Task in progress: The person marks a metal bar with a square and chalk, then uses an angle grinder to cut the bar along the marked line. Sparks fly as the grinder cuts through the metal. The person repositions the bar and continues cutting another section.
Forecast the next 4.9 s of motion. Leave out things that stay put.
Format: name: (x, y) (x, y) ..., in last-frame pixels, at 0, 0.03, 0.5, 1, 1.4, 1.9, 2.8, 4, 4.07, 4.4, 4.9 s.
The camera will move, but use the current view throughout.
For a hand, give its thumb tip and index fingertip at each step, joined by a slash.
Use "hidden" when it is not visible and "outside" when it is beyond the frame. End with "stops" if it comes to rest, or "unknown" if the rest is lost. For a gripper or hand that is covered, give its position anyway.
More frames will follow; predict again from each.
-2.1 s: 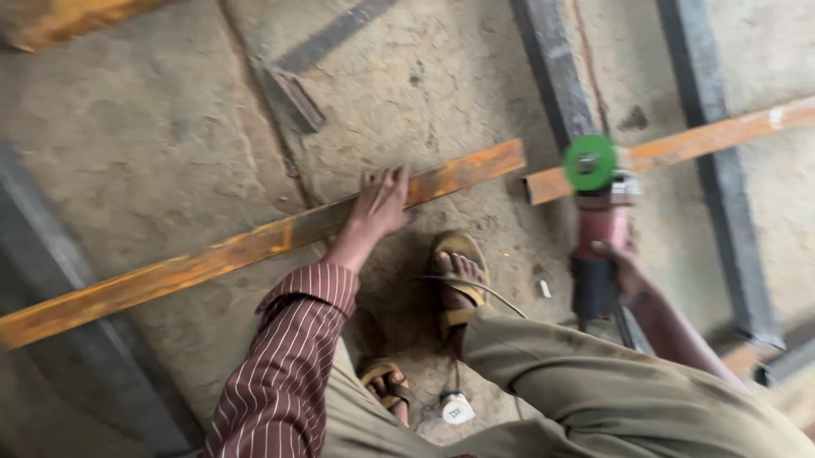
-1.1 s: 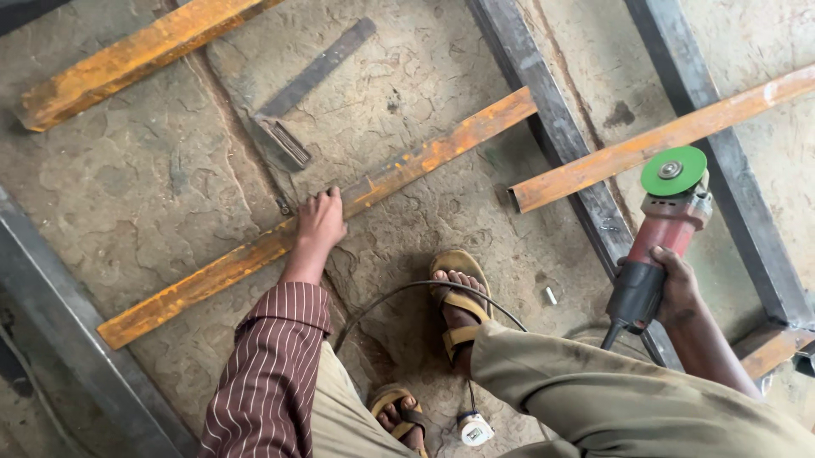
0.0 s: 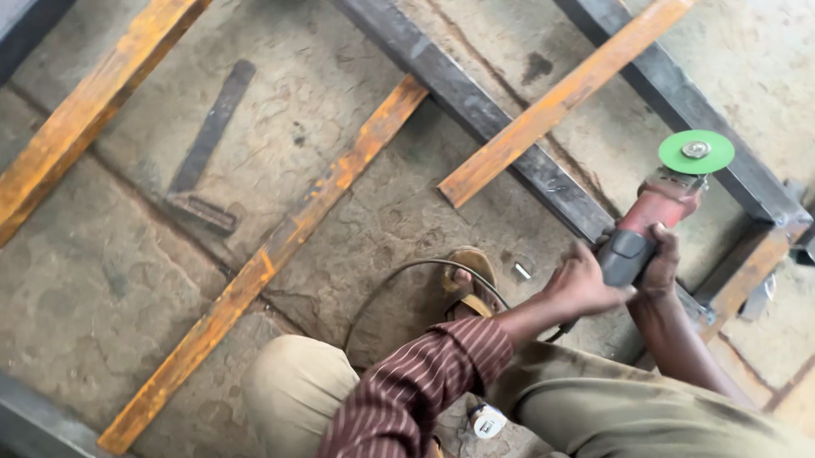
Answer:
red angle grinder with green disc: (656, 212) (661, 214) (689, 232) (672, 213) (658, 188) hidden hidden hidden hidden hidden hidden
short rusty metal bar: (270, 258) (270, 258) (270, 258) (270, 258) (270, 258) (270, 258) (286, 230) (312, 262) (333, 218) (306, 268) (307, 271)
long rusty metal bar: (569, 93) (569, 93) (575, 88) (462, 152) (418, 187) (359, 223) stops
left hand: (628, 295)/(577, 249) (629, 298)/(586, 251) (515, 136)/(512, 111) (318, 303)/(317, 257) (239, 322)/(222, 290) (429, 313)/(421, 284) (266, 231)/(256, 208) (136, 385)/(104, 392) (121, 398)/(99, 404) (136, 382)/(139, 378) (132, 390)/(118, 392)
right hand: (659, 224)/(616, 224) (659, 224)/(618, 224) (666, 246)/(655, 246) (660, 233)/(666, 213) (650, 201)/(661, 196) (591, 230)/(609, 219) (519, 213)/(527, 209) (455, 159)/(440, 128) (458, 159)/(443, 129) (459, 159)/(443, 126) (466, 154)/(447, 122)

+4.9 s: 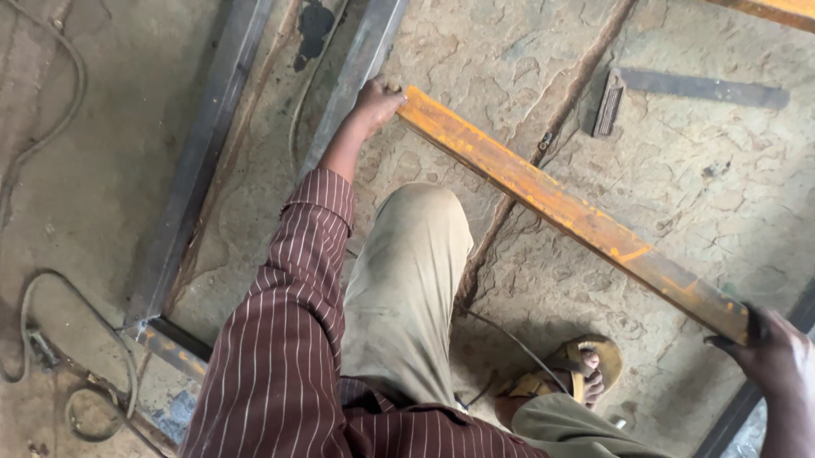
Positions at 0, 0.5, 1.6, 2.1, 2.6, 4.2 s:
short rusty metal bar: (576, 216) (577, 219) (512, 195) (530, 200) (538, 202) (483, 188)
left hand: (410, 94)/(404, 83) (409, 86)/(403, 101) (392, 63)/(371, 58) (553, 210)/(576, 145) (622, 281)/(627, 259) (606, 345)/(627, 314)
right hand: (710, 337)/(745, 310) (721, 339)/(756, 319) (696, 336)/(723, 314) (698, 334)/(720, 311) (702, 334)/(712, 303) outside

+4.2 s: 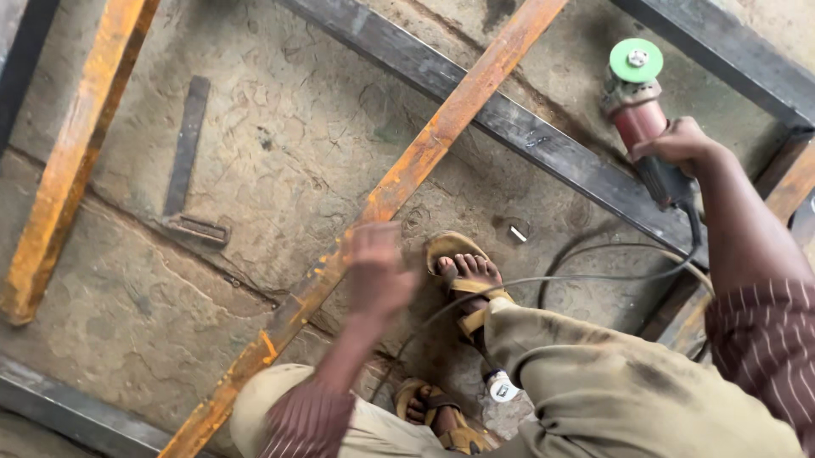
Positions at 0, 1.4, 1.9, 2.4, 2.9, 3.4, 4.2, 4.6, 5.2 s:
red angle grinder with green disc: (642, 125) (610, 160) (603, 169) (598, 172) hidden hidden (563, 176) (560, 171) (518, 180)
short rusty metal bar: (270, 346) (290, 327) (290, 327) (290, 327) (316, 284) (317, 284) (324, 282) (314, 292) (307, 295)
long rusty metal bar: (458, 111) (458, 111) (458, 111) (458, 111) (418, 156) (428, 133) (473, 88) (469, 95) (466, 99)
right hand: (627, 153)/(654, 143) (608, 192)/(619, 171) (600, 201)/(613, 176) (597, 205)/(610, 177) (501, 145)/(509, 120) unknown

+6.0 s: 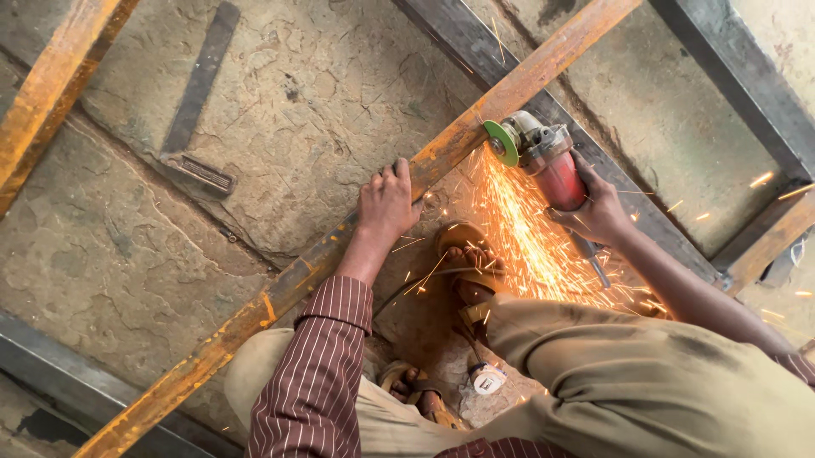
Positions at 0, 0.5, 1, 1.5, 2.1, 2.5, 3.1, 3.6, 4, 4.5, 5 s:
red angle grinder with green disc: (555, 178) (587, 183) (606, 178) (594, 164) (593, 164) (592, 159) (586, 140) (576, 124) (588, 150) stops
short rusty metal bar: (303, 274) (198, 242) stops
long rusty metal bar: (509, 94) (433, 152) (459, 150) (476, 150) (475, 155) (472, 154) (480, 144) stops
left hand: (421, 203)/(399, 167) (361, 164)/(334, 128) (368, 239)/(345, 211) (358, 241)/(357, 231) (355, 235)/(362, 232) (363, 235)/(366, 235) (380, 234)/(378, 230) (383, 236)/(377, 227) stops
right hand: (552, 215)/(576, 152) (579, 216)/(601, 156) (601, 218)/(626, 158) (599, 202)/(618, 136) (597, 197)/(613, 133) (593, 194)/(613, 128) (587, 177)/(605, 108) (578, 162)/(597, 90) (588, 184)/(606, 119) (588, 181)/(597, 137) (588, 181)/(599, 127)

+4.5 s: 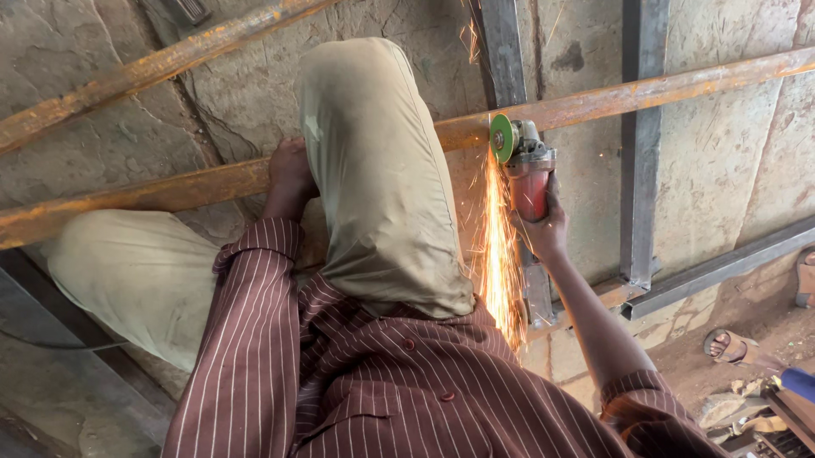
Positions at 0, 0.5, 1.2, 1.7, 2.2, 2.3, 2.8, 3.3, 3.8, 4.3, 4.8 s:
red angle grinder with green disc: (530, 190) (531, 188) (534, 173) (534, 168) (540, 158) (539, 157) (534, 171) (533, 226) (532, 177) (534, 156) (538, 136)
long rusty metal bar: (456, 132) (458, 132) (461, 128) (463, 125) (466, 124) (466, 123) (465, 122) (468, 120) (464, 108) stops
left hand: (325, 169)/(320, 162) (328, 169)/(322, 159) (333, 164)/(327, 154) (335, 162)/(330, 153) (337, 160)/(333, 150) (338, 160)/(334, 150) (336, 157)/(332, 149) (332, 132)/(325, 114) (325, 129)/(310, 125) (328, 136)/(315, 132) (328, 131)/(319, 132)
right hand: (514, 213)/(538, 183) (514, 213)/(544, 177) (517, 200)/(545, 165) (523, 198)/(555, 156) (524, 187)/(564, 141) (527, 187)/(563, 144) (521, 204)/(560, 159) (516, 246)/(539, 221) (516, 202)/(557, 165) (516, 184)/(547, 153) (522, 170)/(547, 140)

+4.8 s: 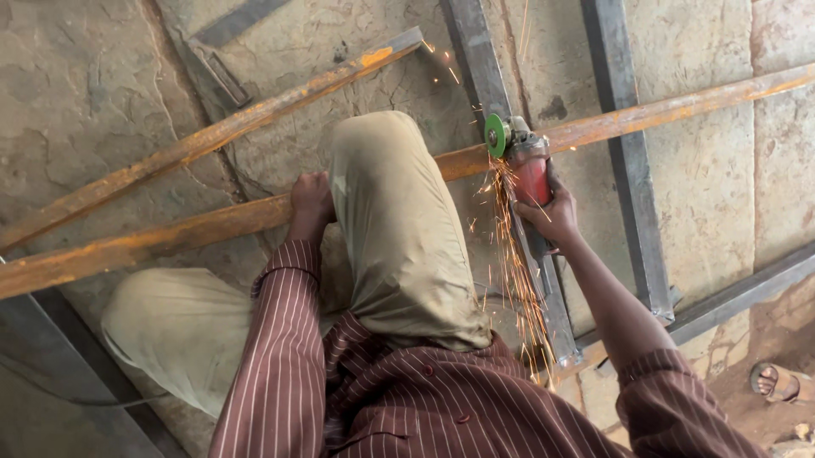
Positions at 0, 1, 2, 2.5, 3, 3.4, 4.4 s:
red angle grinder with green disc: (531, 178) (540, 230) (535, 217) (535, 215) (541, 208) (541, 206) (560, 231)
left hand: (339, 190)/(331, 191) (341, 197)/(340, 194) (344, 201)/(335, 199) (347, 201)/(335, 197) (350, 200)/(338, 199) (355, 201)/(342, 197) (348, 180)/(352, 177)
right hand: (520, 210)/(540, 181) (528, 256)/(557, 221) (522, 241)/(550, 206) (524, 243)/(555, 201) (528, 236)/(557, 193) (531, 236)/(558, 190) (542, 254)/(566, 228)

